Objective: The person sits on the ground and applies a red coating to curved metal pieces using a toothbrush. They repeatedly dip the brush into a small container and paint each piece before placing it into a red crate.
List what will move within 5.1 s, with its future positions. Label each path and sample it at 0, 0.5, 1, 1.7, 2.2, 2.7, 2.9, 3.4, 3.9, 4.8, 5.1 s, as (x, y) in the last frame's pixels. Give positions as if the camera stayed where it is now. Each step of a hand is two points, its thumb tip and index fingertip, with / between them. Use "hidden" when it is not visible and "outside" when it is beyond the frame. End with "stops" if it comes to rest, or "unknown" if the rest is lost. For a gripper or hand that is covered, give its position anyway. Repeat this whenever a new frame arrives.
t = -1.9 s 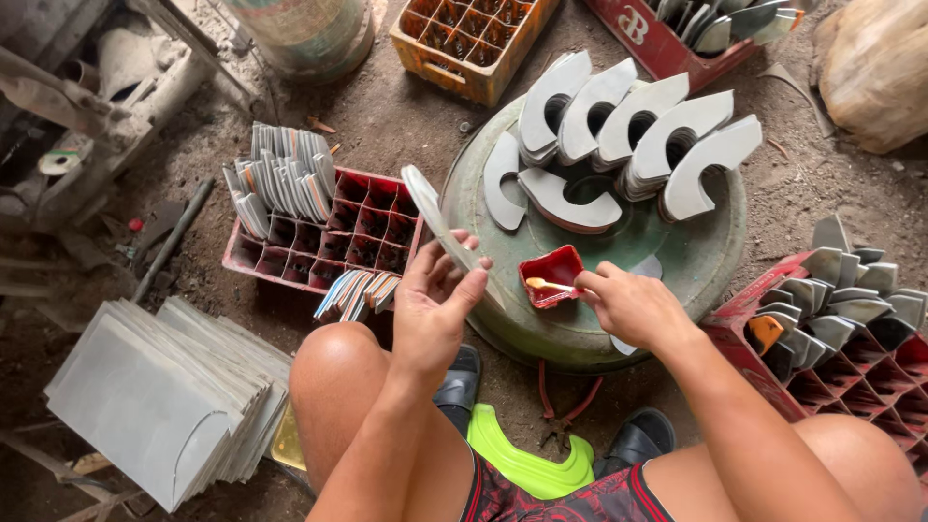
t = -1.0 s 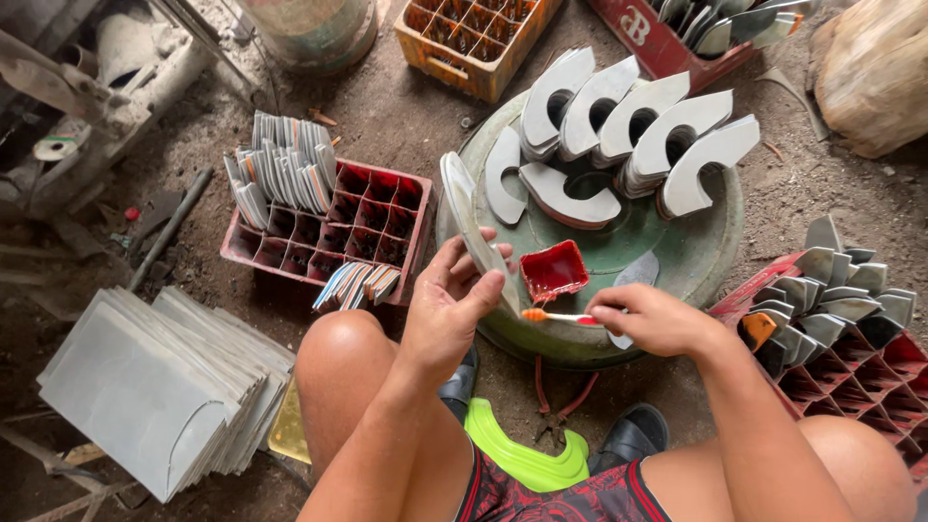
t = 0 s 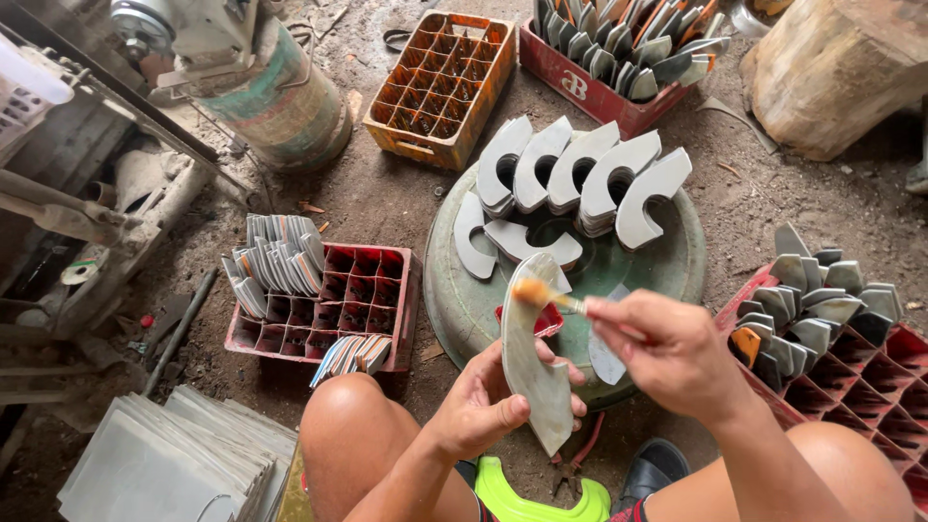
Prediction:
toothbrush with orange head and red-white handle: (577, 306) (600, 279) (562, 330) (625, 273) (565, 341) (623, 279) (593, 303) (600, 295) (591, 324) (582, 343) (630, 293)
pale gray curved metal piece: (526, 352) (530, 349) (526, 349) (505, 338) (520, 347) (527, 310) (528, 323) (530, 323) (535, 337) (538, 334) (541, 326)
left hand: (520, 402)/(548, 352) (527, 409)/(551, 358) (526, 409)/(547, 353) (515, 402)/(532, 347) (516, 403)/(542, 350) (519, 387)/(521, 334) (476, 365)/(499, 321) (477, 365)/(498, 322) (474, 368)/(505, 329) stops
right hand: (600, 332)/(590, 304) (617, 315)/(614, 286) (593, 346)/(583, 317) (634, 309)/(636, 279) (597, 350)/(592, 326) (640, 301)/(641, 276) (624, 326)/(615, 307) (631, 322)/(618, 297) (622, 337)/(608, 318) (619, 355)/(601, 332) (649, 320)/(641, 295)

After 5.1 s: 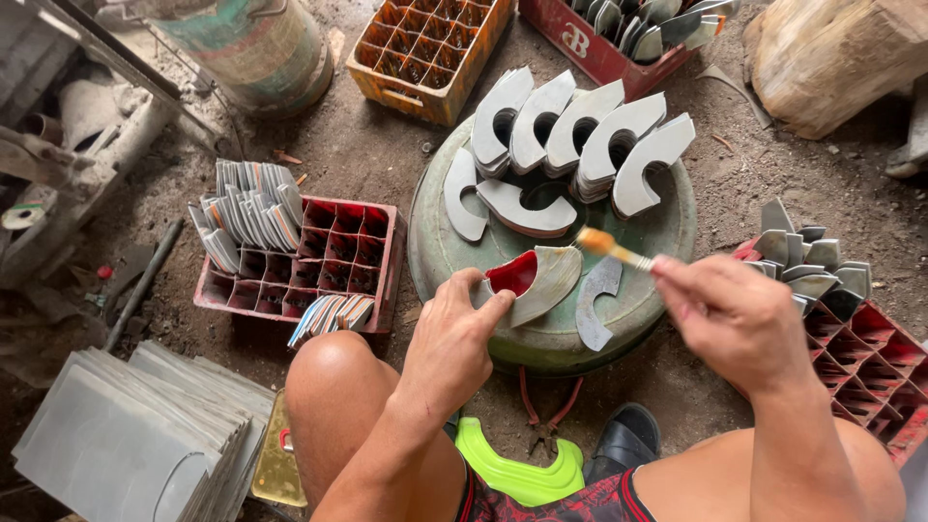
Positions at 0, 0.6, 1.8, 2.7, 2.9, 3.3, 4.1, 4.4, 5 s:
toothbrush with orange head and red-white handle: (638, 261) (645, 318) outside outside outside outside outside outside outside
pale gray curved metal piece: (542, 293) (578, 303) (812, 305) (767, 300) (770, 305) (754, 303) hidden hidden hidden
left hand: (474, 334)/(506, 292) (517, 330)/(554, 294) (799, 311)/(808, 257) (769, 301)/(751, 252) (769, 305)/(746, 255) (752, 299)/(727, 272) (789, 318)/(800, 276) (797, 325)/(805, 287) (800, 276)/(810, 276)
right hand: (656, 289)/(649, 263) (682, 336)/(675, 316) outside outside outside outside outside outside outside

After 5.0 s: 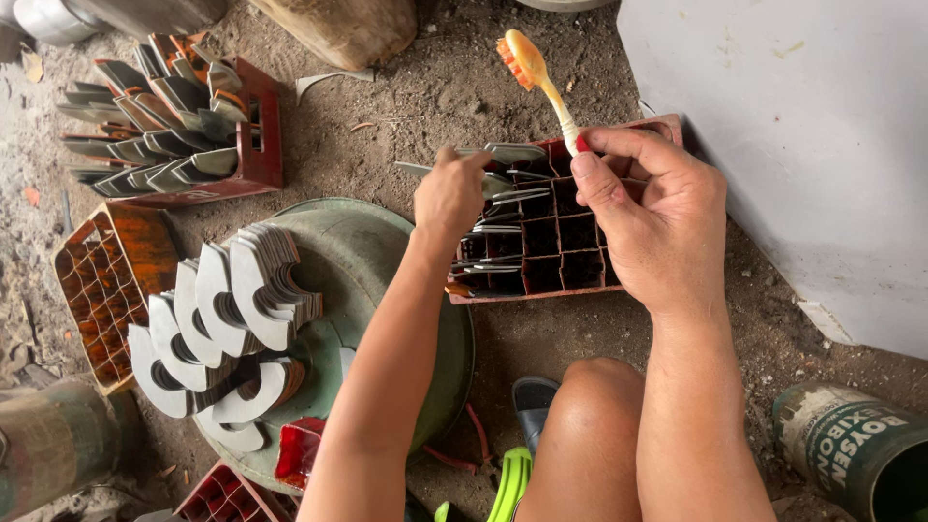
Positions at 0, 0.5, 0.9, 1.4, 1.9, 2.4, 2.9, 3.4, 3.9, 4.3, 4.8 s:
toothbrush with orange head and red-white handle: (566, 119) (557, 126) (553, 123) (548, 130) (550, 127) (555, 128) (558, 121) (407, 310) (331, 406) (324, 423) (336, 449)
dark blue-gray curved metal piece: (348, 362) (348, 362) (348, 362) (348, 362) (348, 362) (348, 362) (348, 362) (348, 362) outside outside outside
left hand: (476, 175)/(486, 160) (462, 195)/(478, 174) (471, 192)/(465, 188) (478, 187)/(468, 185) (482, 198)/(484, 173) (509, 190)/(500, 179) (471, 196)/(478, 174) (394, 392)/(367, 412) outside outside outside

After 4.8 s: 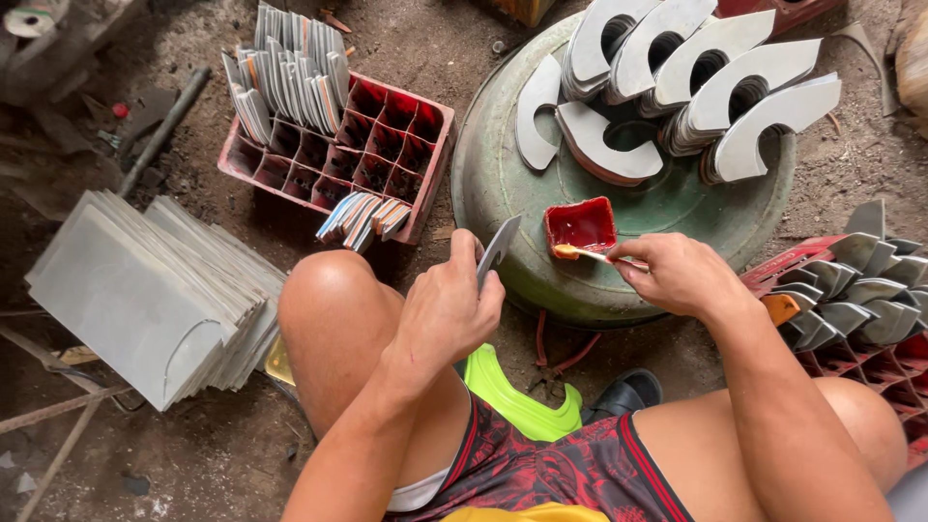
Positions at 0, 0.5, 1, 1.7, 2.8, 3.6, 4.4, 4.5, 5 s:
toothbrush with orange head and red-white handle: (600, 257) (609, 266) (629, 255) (727, 193) (662, 271) (613, 293) (617, 272) (657, 227) (703, 211)
dark blue-gray curved metal piece: (493, 254) (480, 230) (579, 223) (609, 210) (608, 213) (614, 240) (613, 240) (601, 237) (598, 219)
left hand: (488, 274)/(470, 253) (479, 256)/(470, 219) (569, 276)/(561, 229) (585, 282)/(573, 237) (577, 281)/(568, 238) (518, 300)/(561, 269) (508, 302)/(553, 261) (504, 298)/(551, 261) (510, 287)/(542, 260)
right hand: (624, 265)/(615, 252) (641, 267)/(622, 275) (652, 291)/(648, 258) (716, 239)/(733, 202) (700, 302)/(690, 266) (656, 323)/(638, 286) (656, 306)/(639, 268) (668, 280)/(666, 241) (705, 260)/(713, 219)

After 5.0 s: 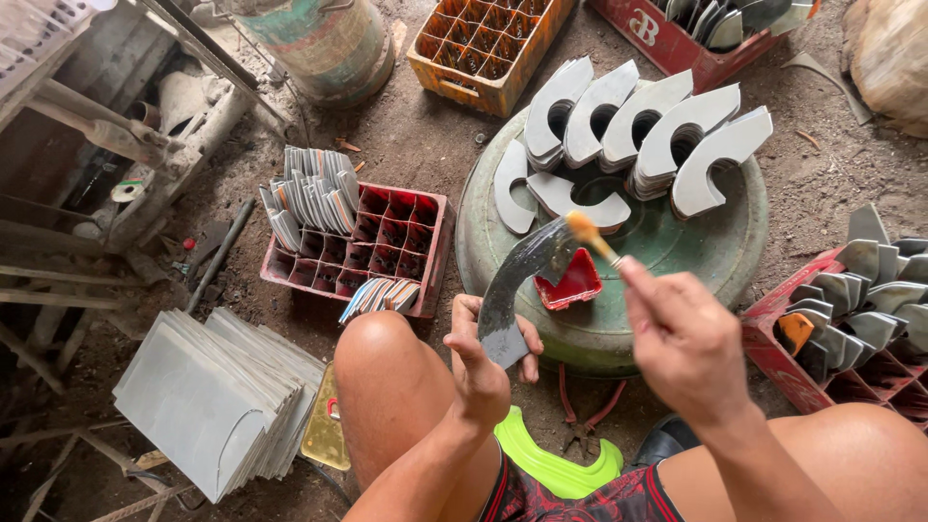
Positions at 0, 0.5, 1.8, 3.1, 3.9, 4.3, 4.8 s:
toothbrush with orange head and red-white handle: (612, 257) (573, 287) (623, 281) (644, 269) (670, 257) (675, 268) (669, 263)
dark blue-gray curved metal piece: (515, 276) (509, 268) (571, 285) (583, 297) (579, 292) (578, 292) (585, 294)
left hand: (452, 340)/(494, 315) (449, 330)/(488, 313) (536, 351)/(529, 303) (534, 362)/(536, 317) stops
right hand: (625, 298)/(619, 262) (612, 320)/(595, 281) (662, 315)/(641, 286) (675, 302)/(661, 270) (701, 300)/(687, 266) (706, 312)/(689, 278) (697, 294)/(690, 262)

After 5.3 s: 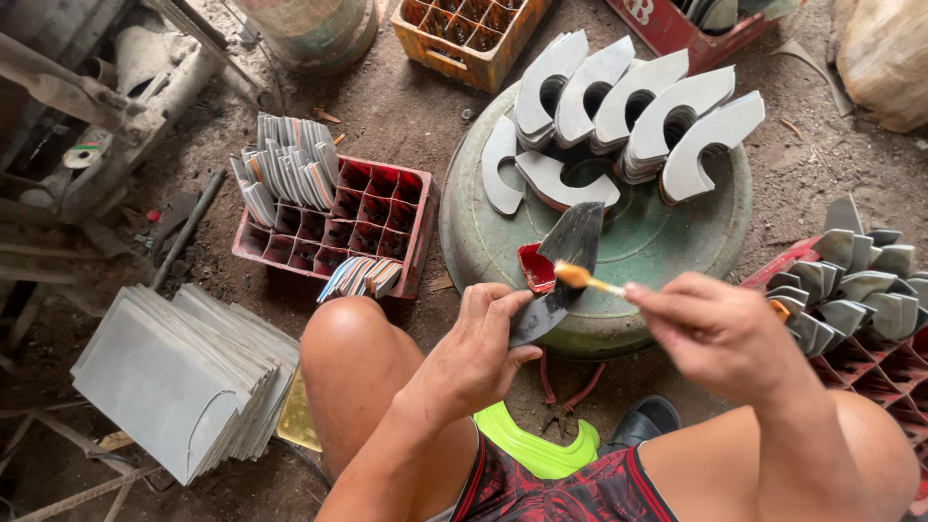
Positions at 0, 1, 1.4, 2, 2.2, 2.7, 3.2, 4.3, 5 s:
toothbrush with orange head and red-white handle: (615, 289) (624, 264) (615, 275) (710, 264) (567, 365) (631, 303) (583, 295) (616, 268) (621, 263)
dark blue-gray curved metal piece: (567, 273) (540, 238) (549, 256) (581, 312) (580, 318) (560, 289) (553, 340) (537, 316) (533, 322)
left hand: (533, 351)/(522, 287) (526, 321)/(472, 249) (527, 331)/(491, 253) (527, 364)/(523, 274) (514, 371)/(535, 277) (579, 396)/(555, 276) (538, 378)/(579, 347) (543, 374)/(562, 341) (529, 384)/(557, 348)
right hand: (650, 323)/(629, 291) (643, 307)/(628, 275) (645, 304)/(632, 271) (636, 321)/(641, 280) (581, 369)/(604, 355) (567, 350)/(585, 322) (614, 312)/(605, 295) (634, 293)/(631, 269) (639, 289)/(640, 264)

